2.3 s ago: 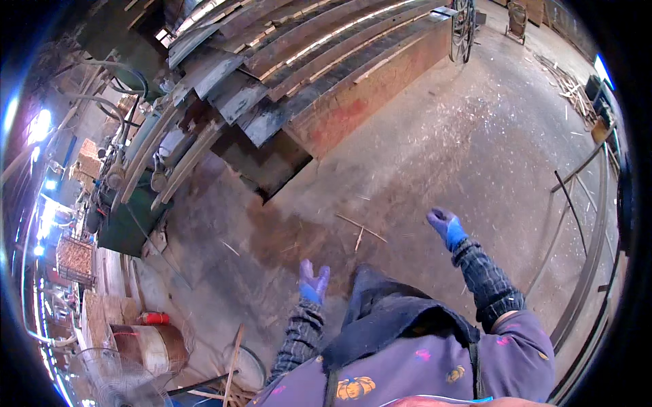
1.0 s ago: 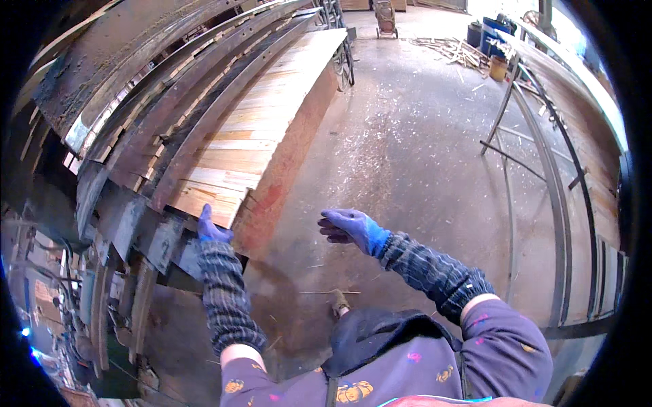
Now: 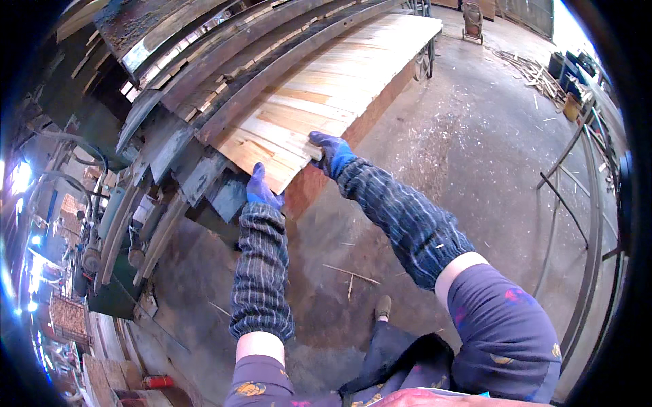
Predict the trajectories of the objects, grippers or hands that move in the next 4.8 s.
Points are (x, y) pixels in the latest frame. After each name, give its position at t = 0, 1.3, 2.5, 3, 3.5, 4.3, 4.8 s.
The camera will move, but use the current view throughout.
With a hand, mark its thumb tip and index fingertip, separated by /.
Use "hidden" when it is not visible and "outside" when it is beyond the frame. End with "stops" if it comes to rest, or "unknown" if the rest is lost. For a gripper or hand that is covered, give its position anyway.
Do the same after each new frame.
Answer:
large light wooden panel: (331, 81) (477, 174) (273, 94) (308, 91) (304, 92) (429, 173) (482, 189)
left hand: (260, 162)/(271, 162) (257, 159)/(272, 161) (247, 213)/(256, 186) (253, 346)/(249, 341) (252, 380)/(253, 377) (291, 191)/(305, 181) (444, 261)/(453, 258)
right hand: (313, 129)/(309, 132) (494, 318)/(491, 307) (301, 218)/(301, 203) (269, 130)/(260, 120) (323, 137)/(307, 127) (532, 329)/(530, 308) (545, 358)/(562, 334)

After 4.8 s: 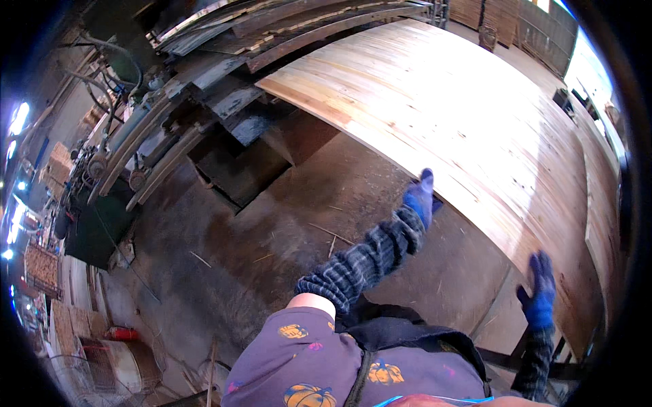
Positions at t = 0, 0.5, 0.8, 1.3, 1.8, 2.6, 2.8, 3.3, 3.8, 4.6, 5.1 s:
large light wooden panel: (458, 127) (495, 149) (532, 171) (565, 228) (568, 251) (570, 209) (572, 199) stops
left hand: (430, 172)/(436, 178) (434, 175)/(433, 162) (408, 153)/(400, 149) (527, 260)/(523, 261) (520, 285)/(518, 288) (407, 284)/(401, 255) (391, 288)/(386, 267) (339, 323)/(337, 317) (275, 383)/(277, 384) outside outside
right hand: (527, 288)/(539, 257) (543, 288)/(543, 258) (540, 305)/(555, 282) (533, 286)/(545, 260) (537, 294)/(551, 276) (551, 251)/(563, 232) (552, 249)/(572, 231) (552, 247)/(566, 235) (382, 317)/(384, 300) (345, 339)/(344, 325) (342, 351)/(341, 336)

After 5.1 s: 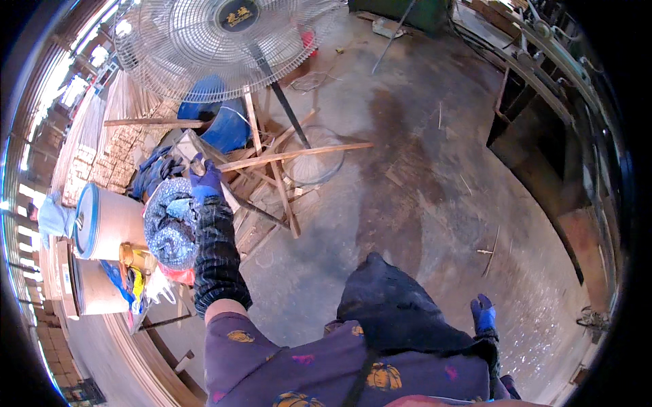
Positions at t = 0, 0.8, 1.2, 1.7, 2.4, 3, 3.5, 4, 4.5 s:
long metal hook rod with pipe handle: (248, 206) (443, 180) (500, 243) (496, 257) (598, 274) hidden hidden hidden hidden
left hand: (211, 163)/(202, 157) (379, 193)/(382, 189) (479, 228)/(474, 228) (481, 258)/(477, 261) (571, 278)/(578, 275) (593, 298)/(598, 293) (603, 305)/(605, 302) (593, 321)/(597, 316) (587, 327)/(589, 322)
right hand: (472, 303)/(480, 296) (454, 319)/(459, 317) (463, 348)/(464, 350) (463, 374)/(460, 382) (598, 274)/(595, 267) unknown

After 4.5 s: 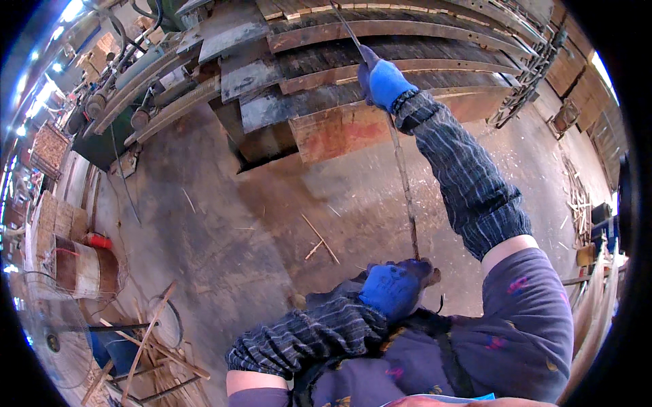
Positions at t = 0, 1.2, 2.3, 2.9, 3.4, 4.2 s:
long metal hook rod with pipe handle: (394, 137) (230, 223) (260, 204) (269, 146) (301, 165) (312, 164)
left hand: (424, 286)/(425, 270) (272, 400)/(272, 378) (320, 395)/(322, 355) (327, 330)/(333, 304) (341, 323)/(347, 307) (291, 358)/(305, 333)
right hand: (361, 68)/(361, 47) (246, 104)/(259, 87) (258, 77)/(264, 67) (250, 54)/(255, 45) (278, 80)/(277, 66) (332, 52)/(352, 25)

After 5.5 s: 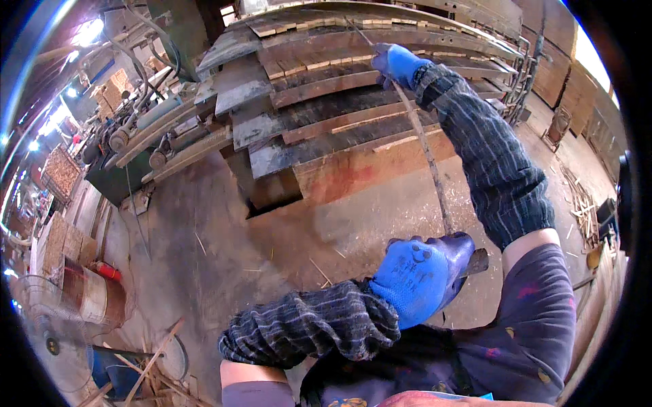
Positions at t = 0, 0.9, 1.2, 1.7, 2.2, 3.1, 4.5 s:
long metal hook rod with pipe handle: (416, 122) (412, 96) (417, 104) (425, 119) (412, 84) (418, 119) (423, 168)
left hand: (458, 274)/(458, 254) (467, 211)/(463, 189) (463, 230)/(463, 210) (456, 271)/(472, 252) (452, 207)/(454, 189) (458, 255)/(455, 241) (443, 386)/(461, 352)
right hand: (374, 66)/(375, 69) (383, 60)/(382, 59) (381, 66)/(383, 67) (391, 64)/(386, 51) (360, 39)/(359, 32) (374, 62)/(374, 61) (383, 72)/(385, 64)

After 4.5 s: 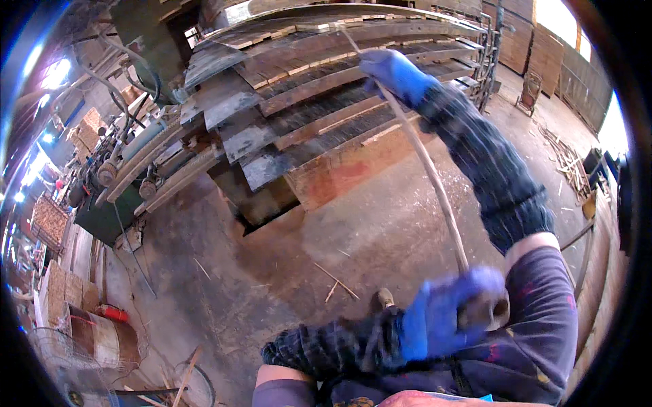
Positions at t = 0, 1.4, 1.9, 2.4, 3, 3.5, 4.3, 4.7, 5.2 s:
long metal hook rod with pipe handle: (418, 142) (414, 101) (412, 107) (414, 109) (366, 102) (366, 77) (402, 107) (396, 106) (363, 90)
left hand: (491, 325)/(497, 288) (524, 233)/(517, 195) (519, 249)/(519, 218) (512, 236)/(508, 207) (434, 214)/(435, 184) (443, 142)/(434, 127) (476, 221)/(471, 202) (466, 228)/(469, 209) (450, 171)/(439, 155)
right hand: (360, 69)/(358, 61) (349, 54)/(353, 59) (348, 57)/(346, 65) (351, 52)/(347, 54) (312, 49)/(312, 48) (325, 57)/(326, 51) (346, 68)/(347, 65) (345, 60)/(342, 55) (307, 63)/(308, 61)

